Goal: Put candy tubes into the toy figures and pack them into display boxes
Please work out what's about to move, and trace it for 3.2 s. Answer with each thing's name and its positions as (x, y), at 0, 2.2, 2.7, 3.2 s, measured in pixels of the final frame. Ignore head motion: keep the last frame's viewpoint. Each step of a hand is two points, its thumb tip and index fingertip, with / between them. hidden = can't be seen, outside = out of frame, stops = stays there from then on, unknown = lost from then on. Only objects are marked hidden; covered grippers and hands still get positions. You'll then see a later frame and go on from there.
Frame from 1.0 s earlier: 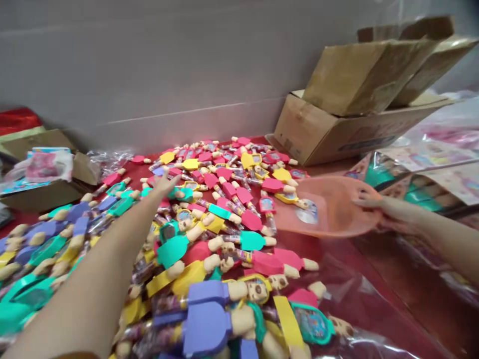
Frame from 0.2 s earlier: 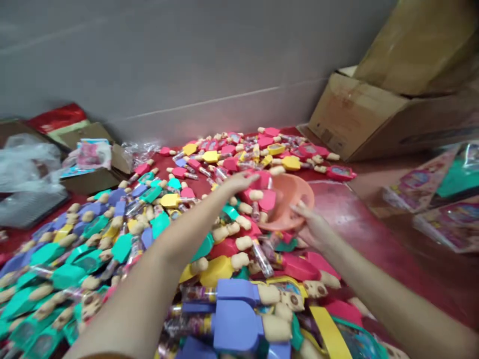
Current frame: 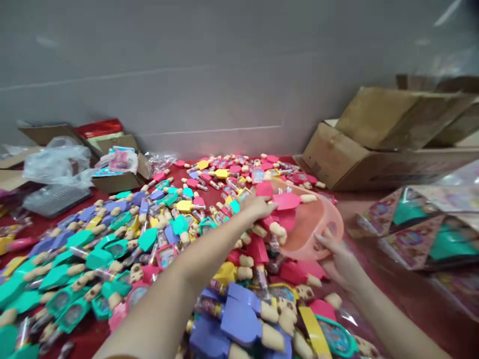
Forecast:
orange plastic scoop: (308, 223) hidden (260, 195) (297, 223)
bunch of yellow and red toy figures: hidden hidden (243, 188) (256, 201)

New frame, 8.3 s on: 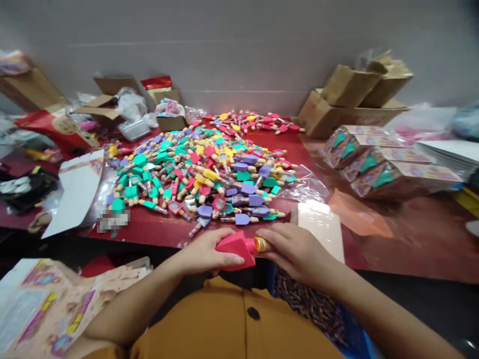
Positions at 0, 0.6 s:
red toy figure: (236, 250) (210, 269)
candy tube with yellow cap: (263, 244) (219, 263)
left hand: (246, 262)/(241, 248) (208, 282)/(203, 268)
right hand: (264, 252)/(258, 242) (207, 265)/(227, 281)

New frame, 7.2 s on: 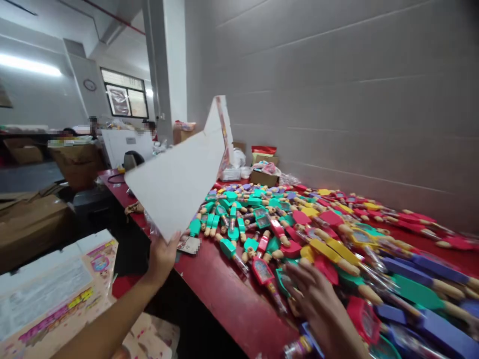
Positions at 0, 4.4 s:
white cardboard display box: (182, 177) (263, 351)
left hand: (180, 232)/(180, 227) outside/(242, 349)
right hand: (312, 279)/(295, 258) outside/(277, 346)

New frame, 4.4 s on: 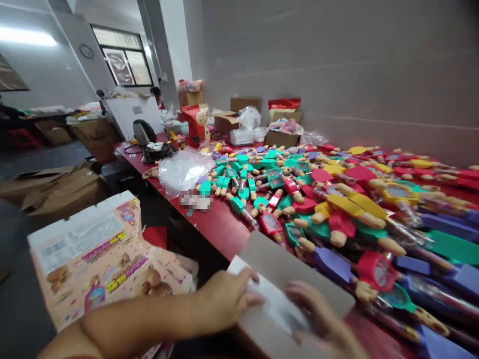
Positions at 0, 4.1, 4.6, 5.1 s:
white cardboard display box: (283, 299) (317, 191) (351, 195) (401, 201)
left hand: (256, 309)/(255, 294) (315, 313)/(317, 307) unknown
right hand: (318, 317)/(305, 295) outside unknown

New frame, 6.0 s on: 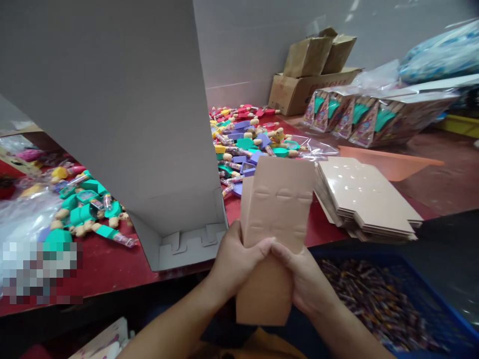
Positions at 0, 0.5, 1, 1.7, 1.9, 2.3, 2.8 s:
tan cardboard insert: (275, 234) (271, 269) (135, 258) (177, 248) (174, 242) (179, 245) (177, 247)
green toy figure with candy tube: (112, 234) (112, 234) (112, 234) (112, 234) (112, 234) (112, 234) (102, 242)
left hand: (275, 237)/(261, 227) (240, 254)/(208, 212) (70, 282)/(109, 253) (165, 268)/(168, 258) (171, 245)/(173, 244) (177, 239)/(187, 237) (120, 247)/(106, 244)
right hand: (269, 242)/(263, 218) (274, 282)/(274, 256) (257, 217)/(242, 204) (230, 236)/(221, 237) (215, 226)/(213, 226) (215, 224)/(210, 226) (204, 230)/(200, 233)

